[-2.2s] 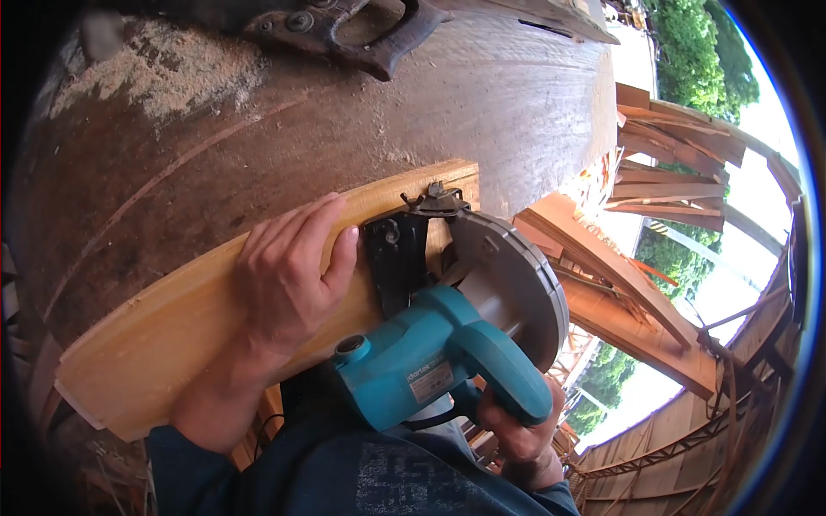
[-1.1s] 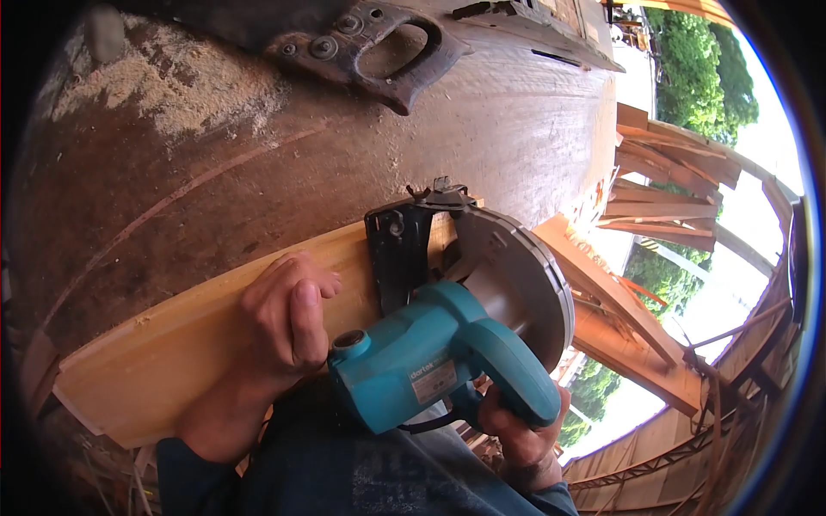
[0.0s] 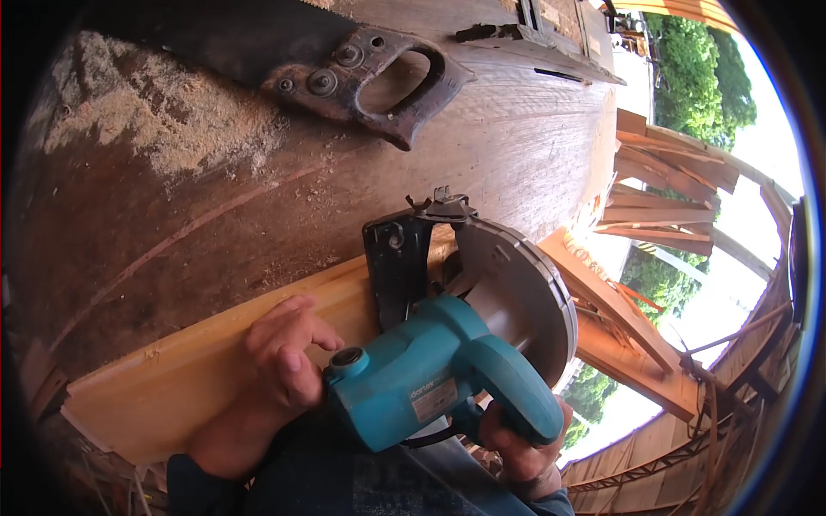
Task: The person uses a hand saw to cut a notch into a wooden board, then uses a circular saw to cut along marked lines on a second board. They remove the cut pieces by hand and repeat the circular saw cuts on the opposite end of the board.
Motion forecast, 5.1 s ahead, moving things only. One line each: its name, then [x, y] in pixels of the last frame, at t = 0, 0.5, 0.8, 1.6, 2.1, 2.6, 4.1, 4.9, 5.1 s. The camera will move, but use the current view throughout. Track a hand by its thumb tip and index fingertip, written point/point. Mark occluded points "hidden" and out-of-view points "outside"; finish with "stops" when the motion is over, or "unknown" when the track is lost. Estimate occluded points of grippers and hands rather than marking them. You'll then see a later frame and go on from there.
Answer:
teal circular saw: [454, 338] [455, 331] [456, 310] [564, 240] [565, 194] stops
wide yellow wooden board: [241, 357] [242, 356] [242, 357] [297, 346] [297, 346] [297, 346] [216, 261] [263, 383] [246, 303]
thin wooden offcut strip: hidden hidden hidden [447, 202] [447, 202] [480, 249] hidden hidden hidden
left hand: [289, 356]/[327, 343] [289, 355]/[330, 345] [282, 354]/[332, 320] [369, 289]/[346, 278] [445, 231]/[434, 212] [482, 272]/[474, 254] [135, 446]/[116, 446] unknown
right hand: [482, 433]/[489, 409] [483, 433]/[491, 410] [497, 411]/[505, 383] [606, 302]/[613, 279] [589, 266]/[617, 248] [468, 344]/[489, 318] [583, 293]/[577, 276] [528, 359]/[520, 334] [498, 289]/[496, 274]

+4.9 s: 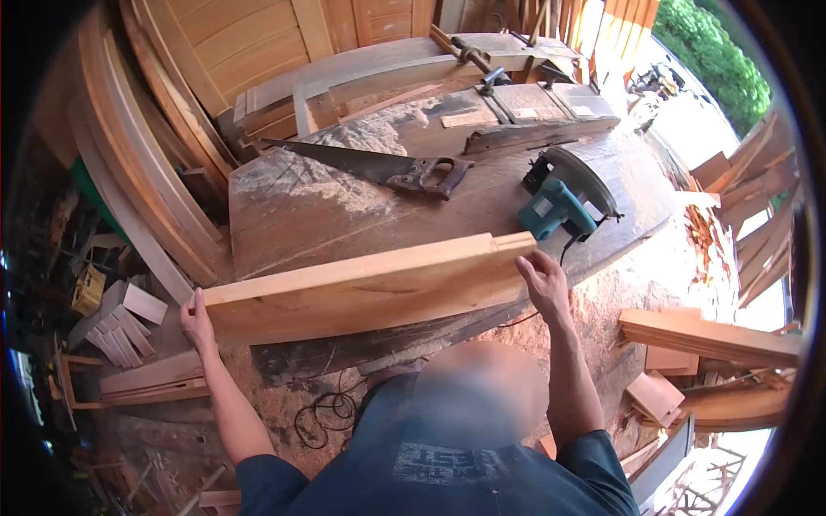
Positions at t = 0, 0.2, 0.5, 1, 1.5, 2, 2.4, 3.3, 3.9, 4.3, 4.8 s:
teal circular saw: [563, 199] [563, 199] [563, 199] [560, 197] [546, 335] [493, 342] [491, 338] [488, 338] [489, 337] [488, 331] [487, 325]
wide yellow wooden board: [368, 289] [375, 275] [380, 292] [385, 294] [384, 296] [393, 291] [387, 294] stops
left hand: [200, 290]/[200, 297] [221, 259]/[215, 274] [301, 271]/[272, 259] [511, 312]/[505, 276] [442, 255]/[424, 242] [449, 290]/[436, 232] [446, 292]/[436, 233] [443, 291]/[436, 234] [443, 288]/[436, 233] [441, 284]/[435, 232] [439, 274]/[431, 230]
right hand: [520, 258]/[523, 258] [499, 237]/[511, 244] [546, 246]/[553, 238] [561, 203]/[560, 191] [554, 343]/[561, 331] [477, 359]/[497, 345] [478, 352]/[492, 345] [478, 351]/[489, 343] [478, 349]/[489, 342] [477, 343]/[489, 337] [476, 337]/[488, 330]

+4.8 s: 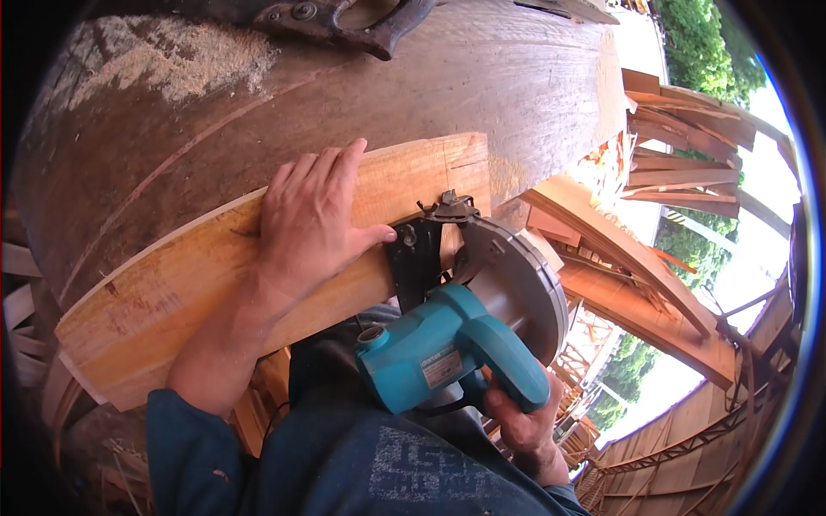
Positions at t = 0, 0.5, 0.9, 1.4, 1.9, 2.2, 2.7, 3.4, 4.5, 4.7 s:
teal circular saw: [463, 319] [464, 308] [463, 299] [461, 282] [461, 265] [461, 256] [460, 239] [459, 217] [500, 192] [575, 188]
wide yellow wooden board: [271, 264] [272, 265] [270, 265] [265, 269] [257, 270] [254, 273] [250, 271] [244, 273] [268, 262] [268, 262]
left hand: [380, 232]/[363, 141] [376, 215]/[361, 154] [375, 198]/[360, 153] [347, 155]/[347, 156] [321, 149]/[326, 169] [304, 151]/[320, 174] [297, 149]/[316, 173] [280, 148]/[305, 176] [242, 145]/[293, 158] [294, 135]/[314, 154]
right hand: [485, 395]/[493, 371] [485, 390]/[493, 361] [488, 381]/[495, 350] [491, 369]/[499, 337] [494, 352]/[501, 322] [495, 346]/[501, 310] [501, 327]/[504, 292] [504, 304]/[506, 278] [583, 280]/[591, 227] [645, 246]/[642, 219]

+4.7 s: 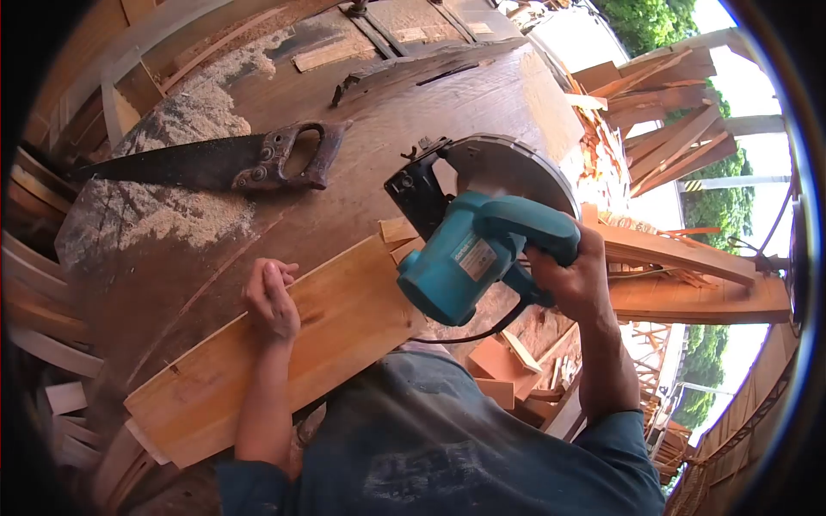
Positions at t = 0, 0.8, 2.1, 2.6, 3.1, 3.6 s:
teal circular saw: [480, 230] [477, 154] stops
flat wooden offcut pieces: [410, 258] [442, 276] [471, 349] hidden hidden hidden
left hand: [267, 264]/[286, 270] [412, 231]/[395, 213] [481, 373]/[458, 381] [383, 374]/[366, 367] unknown
right hand: [526, 252]/[519, 231] [454, 310]/[471, 261] [475, 352]/[455, 341] [653, 245]/[636, 234] unknown

